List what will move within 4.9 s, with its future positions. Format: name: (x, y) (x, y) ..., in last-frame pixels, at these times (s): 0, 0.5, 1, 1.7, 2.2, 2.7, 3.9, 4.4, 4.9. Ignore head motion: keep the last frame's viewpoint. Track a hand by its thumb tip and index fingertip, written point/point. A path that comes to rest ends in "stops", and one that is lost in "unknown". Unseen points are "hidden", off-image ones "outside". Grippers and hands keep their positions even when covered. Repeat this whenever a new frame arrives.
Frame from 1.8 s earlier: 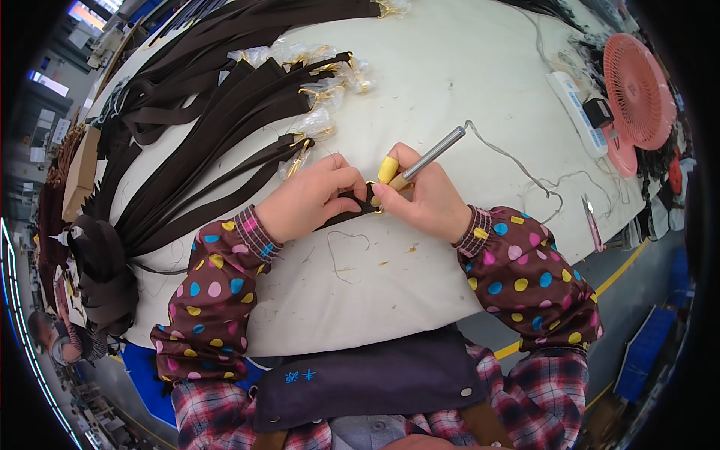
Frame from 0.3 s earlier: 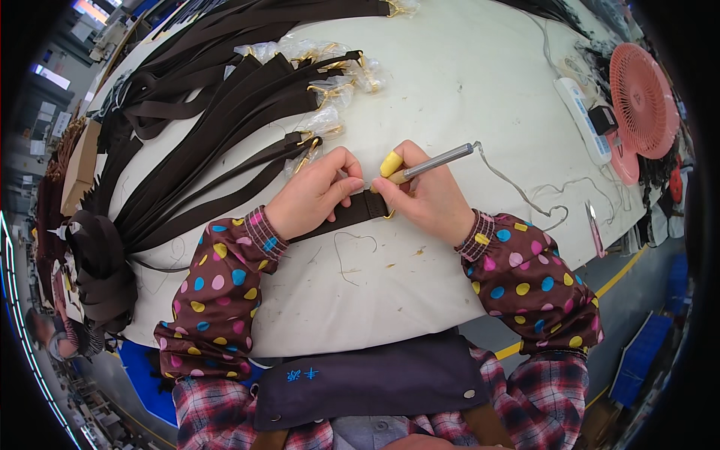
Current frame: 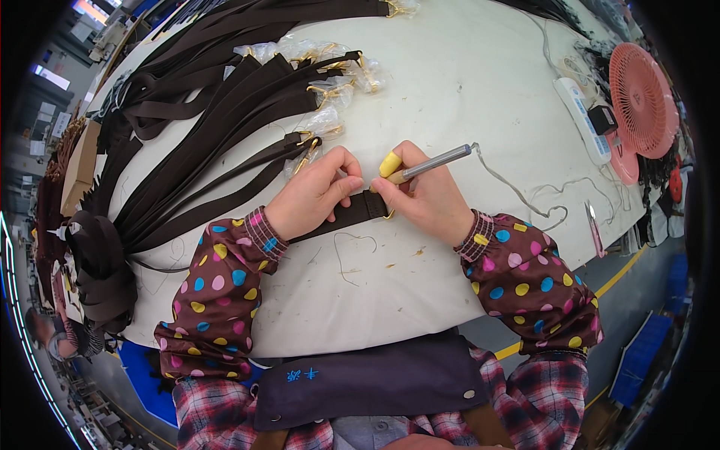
silver corded heat pen: (428, 165) (432, 160) (431, 163) (418, 176) (380, 208) (394, 198) (430, 202) (424, 179) (453, 183)
dark brown strap with gold clasp: (338, 217) (353, 216) (340, 215) (324, 272) stops
dark brown strap with gold clasp: (241, 197) (241, 197) (241, 197) (186, 223) (310, 215) (316, 218) (328, 219) (356, 204) (364, 201)
dark brown strap with gold clasp: (260, 159) (260, 159) (260, 159) (275, 151) (267, 178) stops
left hand: (358, 183)/(352, 182) (358, 201)/(353, 181) (354, 185)/(351, 185) (282, 194)/(275, 176) (318, 220)/(321, 204) (312, 210)/(314, 195) (322, 185)/(319, 166) (365, 218)/(367, 191) (367, 199)/(360, 193)
right hand: (375, 184)/(390, 175) (378, 179)/(393, 172) (375, 182)/(392, 173) (373, 161)/(372, 151) (351, 222)/(351, 180) (377, 198)/(375, 175) (403, 211)/(405, 188) (397, 177)/(403, 156) (404, 167)/(392, 153)

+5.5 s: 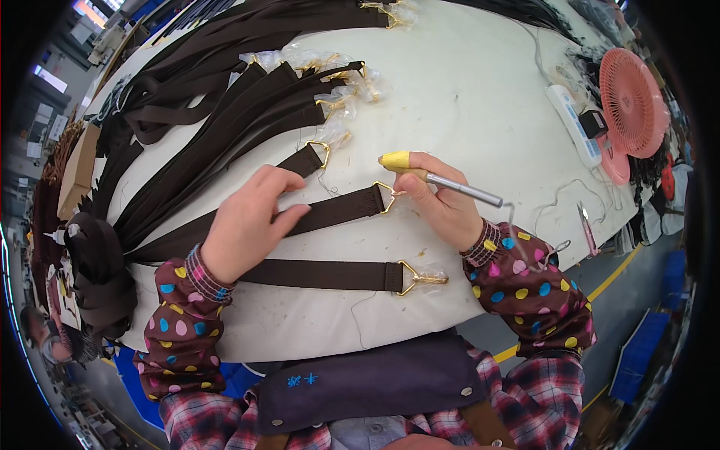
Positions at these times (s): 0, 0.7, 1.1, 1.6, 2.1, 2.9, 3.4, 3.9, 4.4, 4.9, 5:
silver corded heat pen: (452, 186) (435, 174) (431, 177) (431, 177) (428, 179) (432, 172) (428, 172) (429, 170) (425, 168) stops
dark brown strap with gold clasp: (332, 210) (368, 202) (368, 201) (367, 202) (366, 204) (351, 208) stops
left hand: (306, 213)/(301, 188) (359, 212)/(355, 206) (360, 211)/(354, 205) (359, 215)/(353, 208) (355, 213)/(357, 206) (354, 185)/(348, 185) (356, 185)/(349, 184) (352, 189)/(345, 184) (354, 197)/(347, 192) stops
right hand: (398, 178)/(394, 168) (385, 195)/(398, 187) (383, 195)/(398, 188) (383, 196)/(398, 189) (379, 200)/(393, 192) (380, 187)/(394, 180) stops

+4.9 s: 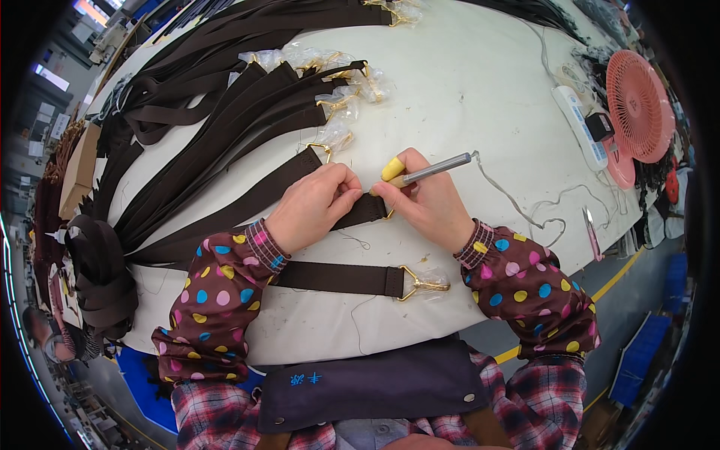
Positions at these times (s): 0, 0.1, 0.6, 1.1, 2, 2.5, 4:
silver corded heat pen: (426, 172) (426, 172) (437, 168) (440, 178) (428, 182) (427, 181) (439, 171)
left hand: (356, 195)/(348, 192) (356, 195)/(348, 192) (345, 215)/(331, 194) (353, 223)/(349, 199) (356, 204)/(349, 201) (355, 201)/(348, 199) (342, 195)/(343, 178)

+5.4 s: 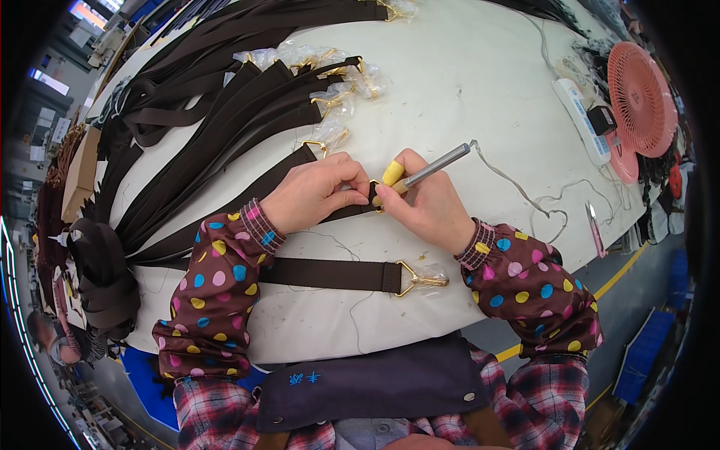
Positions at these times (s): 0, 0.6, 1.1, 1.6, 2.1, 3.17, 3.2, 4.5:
silver corded heat pen: (429, 170) (427, 170) (424, 171) (429, 171) (399, 169) (423, 183) (427, 183) (424, 172)
dark brown strap with gold clasp: (349, 210) (345, 206) (344, 206) (344, 210) (324, 264) stops
dark brown strap with gold clasp: (266, 183) (266, 183) (266, 183) (266, 183) (289, 166) (350, 205) (351, 204) (359, 198)
left hand: (360, 200)/(357, 192) (354, 183)/(348, 177) (355, 182)/(348, 176) (346, 202)/(339, 189) (289, 181)/(285, 164) (362, 216)/(364, 194) (363, 215)/(363, 195) (350, 204)/(346, 197)
right hand: (381, 191)/(393, 184) (376, 185)/(391, 177) (374, 186)/(390, 177) (377, 185)/(391, 176) (367, 165)/(367, 152) (393, 180)/(388, 155) (394, 179)/(390, 154) (377, 193)/(389, 185)

